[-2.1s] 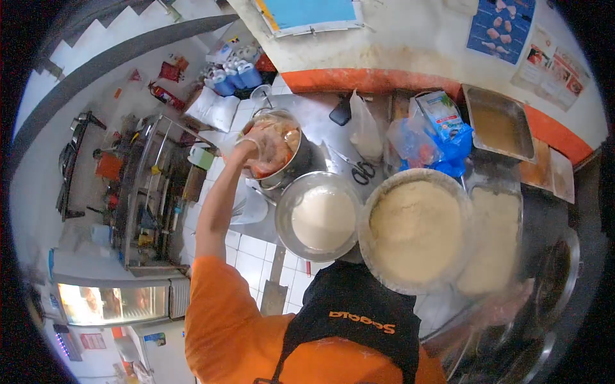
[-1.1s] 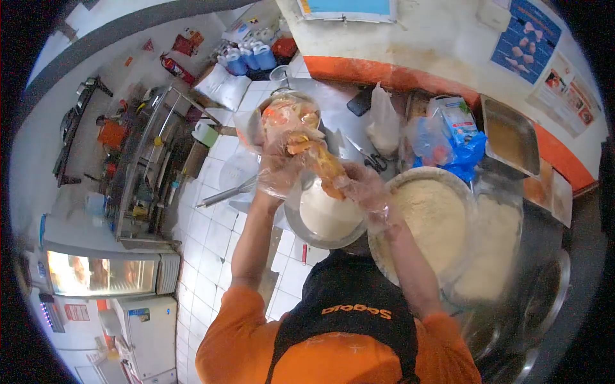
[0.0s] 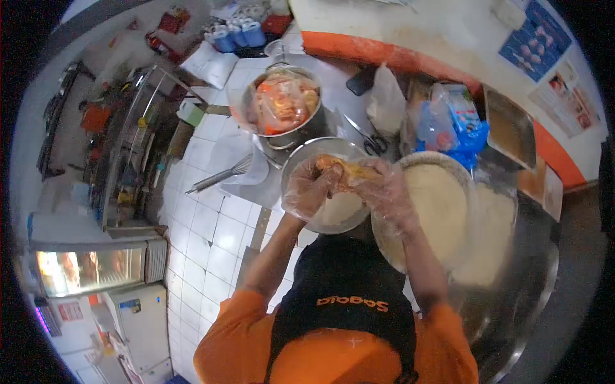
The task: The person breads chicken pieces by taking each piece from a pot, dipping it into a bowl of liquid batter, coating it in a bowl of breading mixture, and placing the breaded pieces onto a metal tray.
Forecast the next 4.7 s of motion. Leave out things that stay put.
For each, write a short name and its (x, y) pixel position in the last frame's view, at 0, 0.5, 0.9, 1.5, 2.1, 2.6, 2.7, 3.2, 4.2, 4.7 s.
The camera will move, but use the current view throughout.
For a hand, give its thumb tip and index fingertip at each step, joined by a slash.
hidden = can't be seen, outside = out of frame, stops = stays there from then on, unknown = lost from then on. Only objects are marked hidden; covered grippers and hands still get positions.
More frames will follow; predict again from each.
chicken piece: (344, 172) (332, 174) (338, 191) (333, 182) (397, 176) (409, 209) (410, 209) (413, 203) (420, 217) (420, 205)
left hand: (336, 168)/(335, 161) (334, 175)/(336, 167) (336, 186)/(338, 179) (335, 179)/(334, 171) (402, 181)/(397, 172) (415, 195)/(408, 180) (408, 191)/(404, 179) (408, 211)/(415, 192) (399, 207)/(411, 190) (400, 221)/(399, 213)
right hand: (353, 182)/(357, 168) (410, 203)/(411, 179) (467, 213)/(449, 195) (457, 195)/(446, 177) (408, 225)/(414, 206) (415, 225)/(426, 218) (415, 222)/(427, 215) (421, 210)/(428, 193) (415, 235)/(428, 229) (426, 215)/(433, 205)

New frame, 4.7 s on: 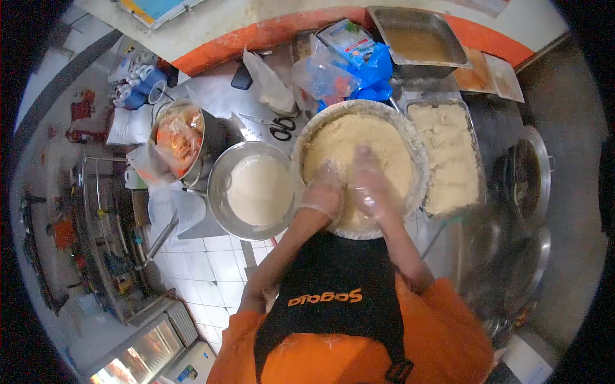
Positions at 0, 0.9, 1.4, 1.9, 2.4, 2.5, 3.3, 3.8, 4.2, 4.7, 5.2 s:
chicken piece: (346, 165) (413, 137) (460, 151) hidden hidden hidden hidden hidden hidden hidden hidden
chicken piece: hidden hidden hidden hidden (174, 140) (163, 140) (272, 187) (269, 193) (262, 188) (242, 194) (244, 198)
left hand: (333, 191)/(330, 183) (252, 218)/(250, 178) (238, 222)/(230, 187) (138, 155)/(134, 135) (166, 138)/(166, 132) (158, 137)/(158, 129) (260, 202)/(247, 174) (247, 184)/(259, 181) (232, 196)/(238, 185) (243, 196)/(242, 187) (243, 197)/(238, 188)
right hand: (356, 172)/(359, 158) (421, 151)/(433, 132) (460, 138)/(467, 139) (462, 143)/(467, 131) (485, 175)/(489, 164) (479, 172)/(481, 161) (279, 173)/(281, 164) (266, 195)/(265, 181) (278, 171)/(276, 151) (314, 158)/(310, 145) (328, 159)/(338, 122)

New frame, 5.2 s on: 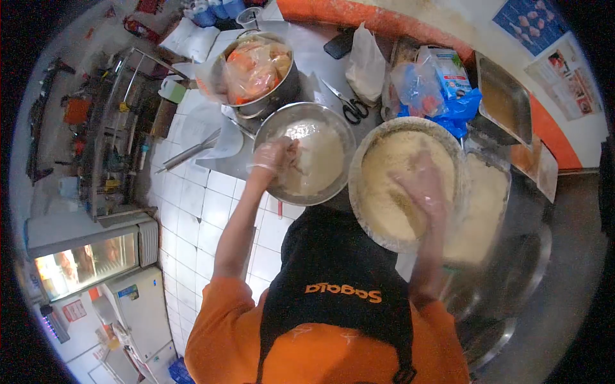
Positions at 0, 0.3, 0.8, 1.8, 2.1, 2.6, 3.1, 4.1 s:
chicken piece: (292, 156) (302, 155) (301, 145) (390, 180) (402, 177) (407, 181) (406, 183) (412, 186)
left hand: (293, 154)/(292, 144) (303, 149)/(299, 147) (305, 141)/(299, 137) (386, 161)/(388, 143) (389, 183)/(396, 163) (374, 169)/(383, 146) (377, 175)/(384, 152) (379, 200)/(398, 176)
right hand: (400, 163)/(424, 136) (393, 180)/(402, 158) (390, 183)/(400, 151) (395, 191)/(408, 190) (405, 184)/(420, 169) (416, 172)/(421, 167) (400, 205)/(415, 195) (417, 181)/(424, 181)

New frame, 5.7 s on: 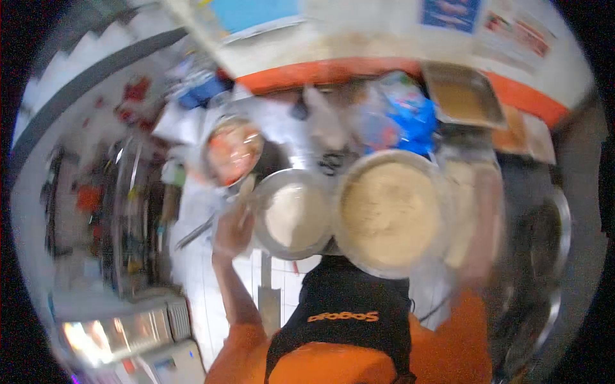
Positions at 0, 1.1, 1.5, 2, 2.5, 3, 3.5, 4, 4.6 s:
chicken piece: hidden (228, 151) (224, 152) (204, 137) (220, 172) (288, 202) (300, 214) (316, 207) (375, 216)
left hand: (251, 212)/(248, 189) (224, 147)/(226, 138) (228, 153)/(231, 144) (204, 144)/(204, 132) (218, 177)/(210, 156) (289, 209)/(279, 189) (300, 214)/(290, 200) (317, 214)/(314, 200) (354, 217)/(353, 203)
right hand: (480, 175)/(479, 174) (460, 246)/(462, 238) (398, 238)/(396, 227) (455, 264)/(459, 263) (496, 256)/(503, 252) (520, 209)/(522, 200) (513, 174)/(510, 170) (502, 157)/(497, 149) (395, 210)/(380, 193)

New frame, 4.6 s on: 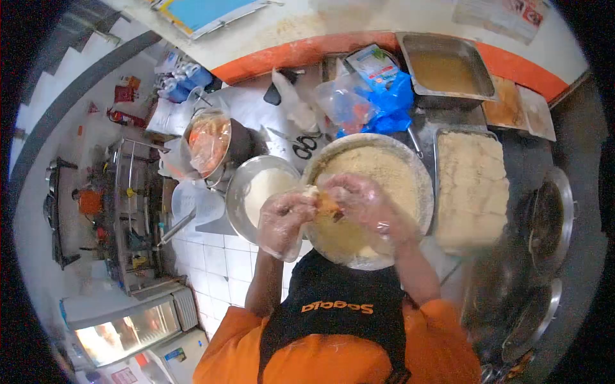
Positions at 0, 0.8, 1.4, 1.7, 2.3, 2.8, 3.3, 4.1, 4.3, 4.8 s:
chicken piece: (326, 204) (252, 217) (262, 226) (266, 218) (227, 214) (254, 202) (258, 210) (244, 208) (263, 202) (340, 198)
left hand: (304, 205)/(306, 191) (233, 206)/(239, 198) (251, 224)/(251, 216) (248, 215)/(248, 212) (223, 215)/(224, 208) (252, 209)/(252, 206) (253, 201)/(251, 198) (243, 199)/(245, 201) (261, 196)/(262, 194) (332, 188)/(325, 176)
right hand: (341, 199)/(330, 180) (256, 205)/(258, 201) (262, 207)/(269, 199) (276, 205)/(284, 201) (326, 194)/(334, 169) (374, 190)/(380, 172) (340, 201)/(334, 163) (348, 193)/(340, 172) (353, 210)/(358, 187) (363, 212)/(380, 195)

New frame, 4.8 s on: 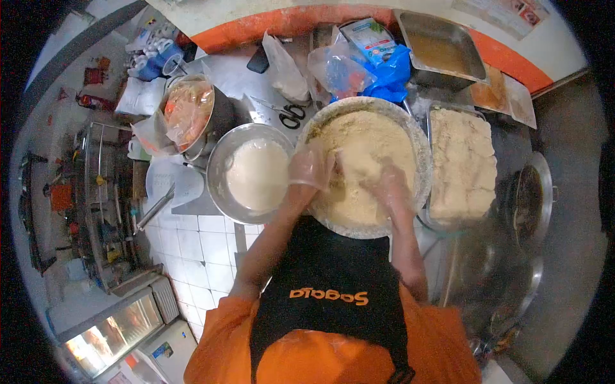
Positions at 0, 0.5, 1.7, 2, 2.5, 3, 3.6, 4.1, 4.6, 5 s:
chicken piece: (340, 167) (349, 160) (353, 181) (359, 160) (372, 161) (394, 139) (464, 124) hidden hidden hidden
left hand: (331, 157)/(323, 144) (338, 167)/(346, 148) (332, 167)/(331, 144) (343, 173)/(340, 164) (324, 193)/(334, 161) (284, 202)/(281, 171) (266, 211)/(259, 175) (163, 145)/(159, 127) (191, 126)/(190, 119) (176, 109)/(177, 104)
right hand: (362, 182)/(378, 165) (357, 167)/(365, 160) (354, 185)/(368, 169) (363, 174)/(371, 158) (364, 153)/(377, 147) (408, 143)/(417, 125) (462, 109)/(467, 113) (466, 115)/(468, 112) (479, 187)/(483, 179) (474, 186)/(477, 180)

